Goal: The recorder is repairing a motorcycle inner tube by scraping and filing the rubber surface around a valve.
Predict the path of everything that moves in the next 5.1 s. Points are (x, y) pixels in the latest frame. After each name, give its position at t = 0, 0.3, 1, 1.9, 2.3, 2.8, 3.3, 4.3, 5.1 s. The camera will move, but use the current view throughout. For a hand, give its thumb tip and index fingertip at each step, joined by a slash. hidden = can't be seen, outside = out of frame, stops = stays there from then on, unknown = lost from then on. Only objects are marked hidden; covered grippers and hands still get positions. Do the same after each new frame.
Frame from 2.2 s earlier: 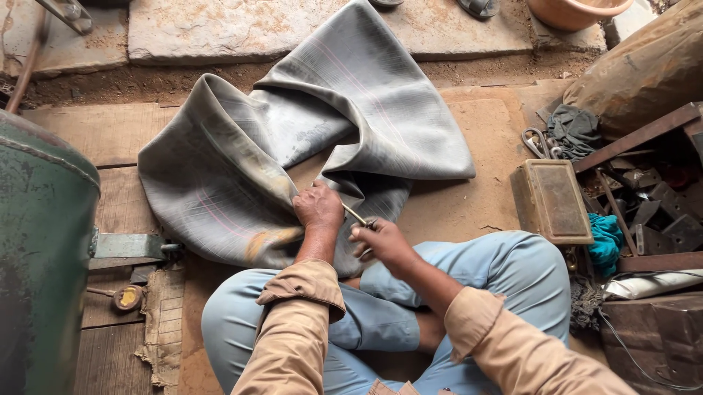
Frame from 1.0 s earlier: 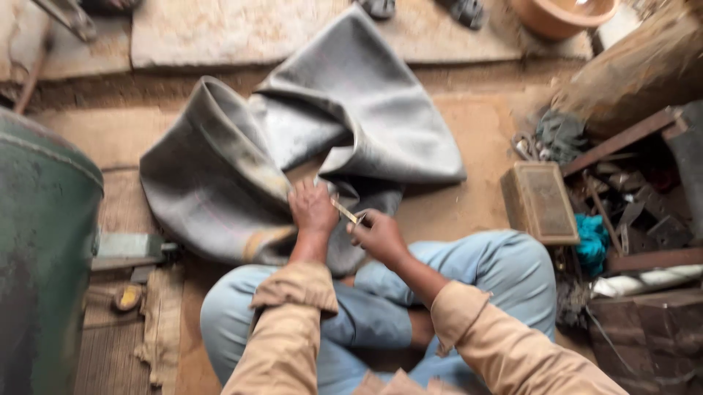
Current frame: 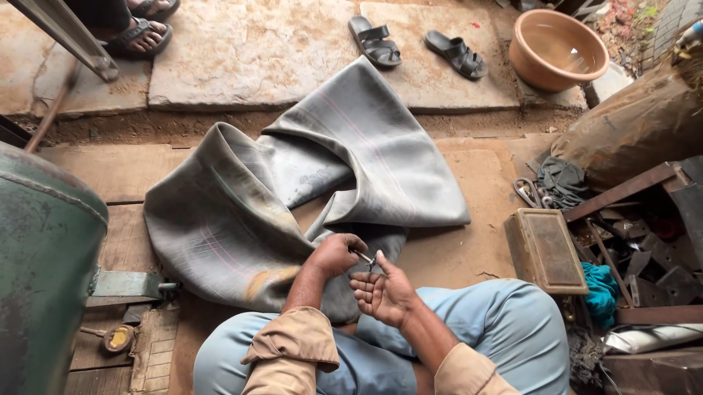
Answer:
small metal valve key: (372, 262) (371, 265) (367, 263) (371, 259) (375, 255) (376, 252) (379, 254) (377, 262) (375, 248)
left hand: (354, 257)/(363, 247) (356, 259)/(364, 253) (359, 260)/(366, 255) (366, 257)/(366, 249) (368, 255)/(370, 247) (369, 252)/(369, 243) (368, 253)/(367, 243) (368, 260)/(366, 251) (367, 249)/(364, 241)
right hand: (383, 252)/(355, 278) (380, 253)/(359, 272) (375, 255)/(365, 266) (371, 256)/(362, 272) (380, 258)/(381, 252) (390, 240)/(362, 267) (387, 258)/(384, 255) (389, 262)/(379, 268) (388, 245)/(378, 254)

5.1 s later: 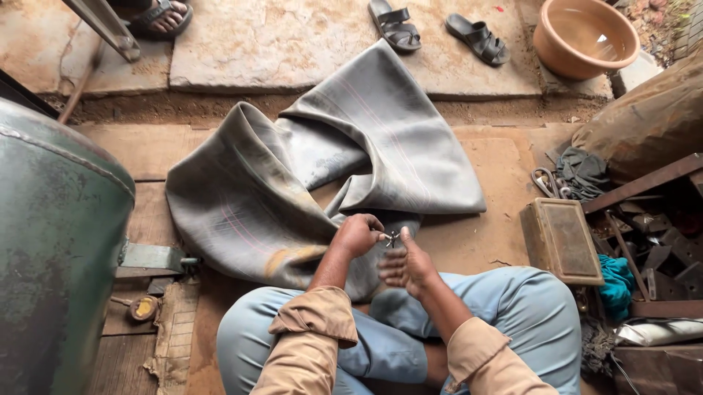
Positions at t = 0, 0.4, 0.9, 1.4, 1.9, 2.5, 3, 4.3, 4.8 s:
grey rubber inner tube: (325, 178) (326, 183) (327, 184) (325, 179) (324, 181) (325, 172) (340, 180) stops
small metal valve key: (391, 237) (390, 239) (386, 237) (383, 235) (391, 236) (403, 246) hidden hidden hidden
left hand: (383, 238)/(380, 230) (384, 238)/(381, 231) (381, 236)/(378, 229) (381, 237)/(379, 229) (381, 235)/(379, 228) (383, 231)/(379, 222) (346, 192)/(341, 189) (338, 197)/(325, 193) (328, 200)/(320, 197)
right hand: (405, 234)/(393, 244) (389, 246)/(387, 235) (397, 229)/(383, 253) (387, 241)/(383, 231) (387, 244)/(398, 225) (409, 247)/(408, 237) (409, 228)/(408, 223) (487, 247)/(488, 257) unknown

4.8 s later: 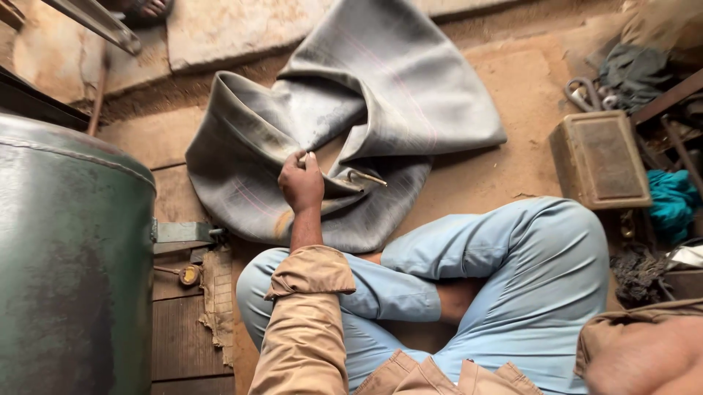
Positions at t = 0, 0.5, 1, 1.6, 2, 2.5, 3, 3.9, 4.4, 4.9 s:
grey rubber inner tube: (335, 132) (335, 132) (335, 132) (335, 132) (335, 132) (335, 132) (335, 132) (335, 132) (335, 132) (312, 143)
hinged plastic repair kit box: (601, 160) (601, 160) (601, 160) (578, 171) (536, 163) (535, 164) (568, 163) (596, 176) (607, 171) (607, 171)
left hand: (311, 153)/(304, 151) (302, 154)/(295, 149) (305, 176)/(292, 162) (287, 189)/(277, 186) (293, 186)/(282, 181) (292, 192)/(279, 186) (290, 190)/(278, 187) (296, 190)/(284, 186) (311, 180)/(303, 198) (295, 166)/(290, 184)

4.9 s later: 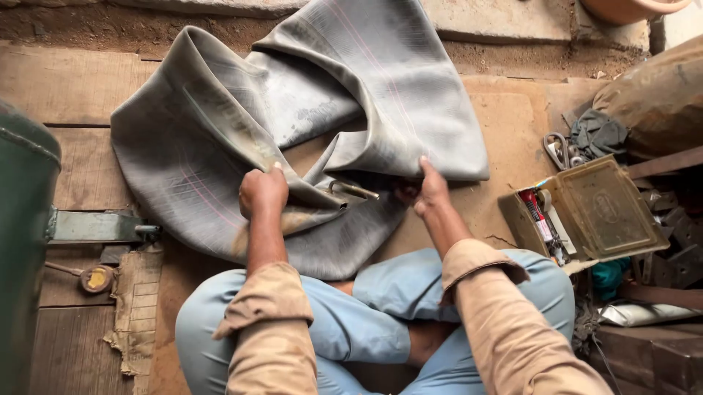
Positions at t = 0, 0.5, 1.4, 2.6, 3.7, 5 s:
grey rubber inner tube: (302, 140) (310, 124) (318, 117) (317, 126) (329, 168) (304, 139)
left hand: (279, 162)/(267, 179) (234, 130)/(233, 156) (320, 181)/(306, 222) (247, 177)/(261, 170) (213, 229)/(227, 225) (276, 233)/(294, 240)
right hand: (427, 154)/(406, 167) (479, 38)/(483, 30) (389, 164)/(404, 185) (338, 232)/(336, 200) (376, 257)/(374, 255) (331, 154)/(330, 154)

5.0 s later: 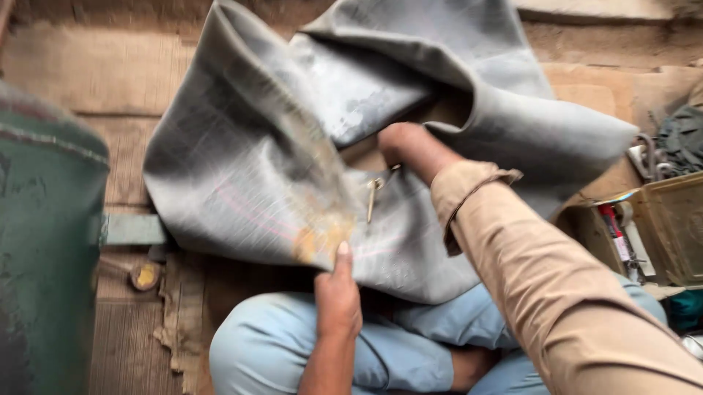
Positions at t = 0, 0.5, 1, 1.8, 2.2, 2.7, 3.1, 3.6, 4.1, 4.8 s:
grey rubber inner tube: (368, 148) (378, 162) (380, 160) (371, 134) (373, 128) (372, 145) (382, 144) (389, 163) (356, 150) (372, 156)
left hand: (342, 244)/(355, 249) (349, 246)/(361, 242) (390, 238)/(366, 258) (379, 239)/(383, 227) (380, 231)/(380, 231) (386, 244)/(388, 239) (349, 222)/(349, 220) (276, 176)/(285, 174) (239, 181)/(247, 174) (241, 167)/(253, 172)
right hand: (390, 162)/(388, 161) (408, 189)/(409, 189) (408, 182)/(407, 178) (428, 76)/(447, 78) (435, 115)/(440, 98) (404, 281)/(426, 214) (400, 264)/(421, 215) (360, 299)/(362, 276) (372, 158)/(368, 154) (422, 219)/(425, 201)

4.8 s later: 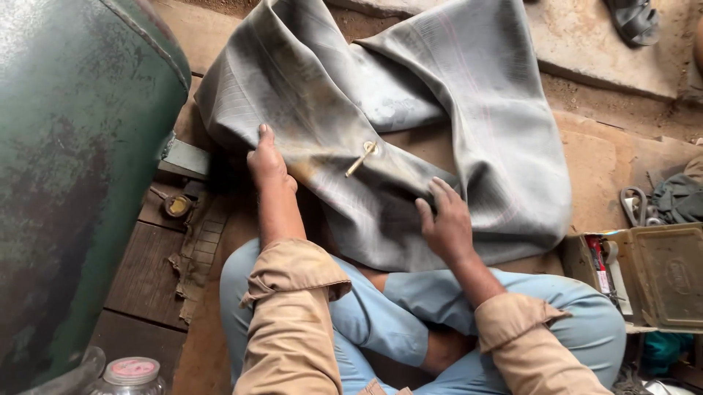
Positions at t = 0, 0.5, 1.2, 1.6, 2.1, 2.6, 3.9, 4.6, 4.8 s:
grey rubber inner tube: (384, 137) (386, 143) (389, 144) (393, 145) (393, 135) (385, 147) (377, 120) (380, 137) (379, 137)
left hand: (263, 123)/(271, 135) (321, 163)/(303, 185) (324, 173)/(326, 175) (344, 176)/(327, 202) (331, 151)/(338, 155) (332, 164)/(339, 158) (304, 146)/(325, 136) (321, 151)/(337, 143) (330, 151)/(347, 144)
right hand: (419, 202)/(425, 188) (346, 263)/(365, 226) (404, 233)/(400, 233) (389, 253)/(385, 252) (368, 236)/(393, 218) (371, 223)/(393, 182) (329, 252)/(329, 236) (387, 253)/(409, 211) (367, 267)/(384, 217)

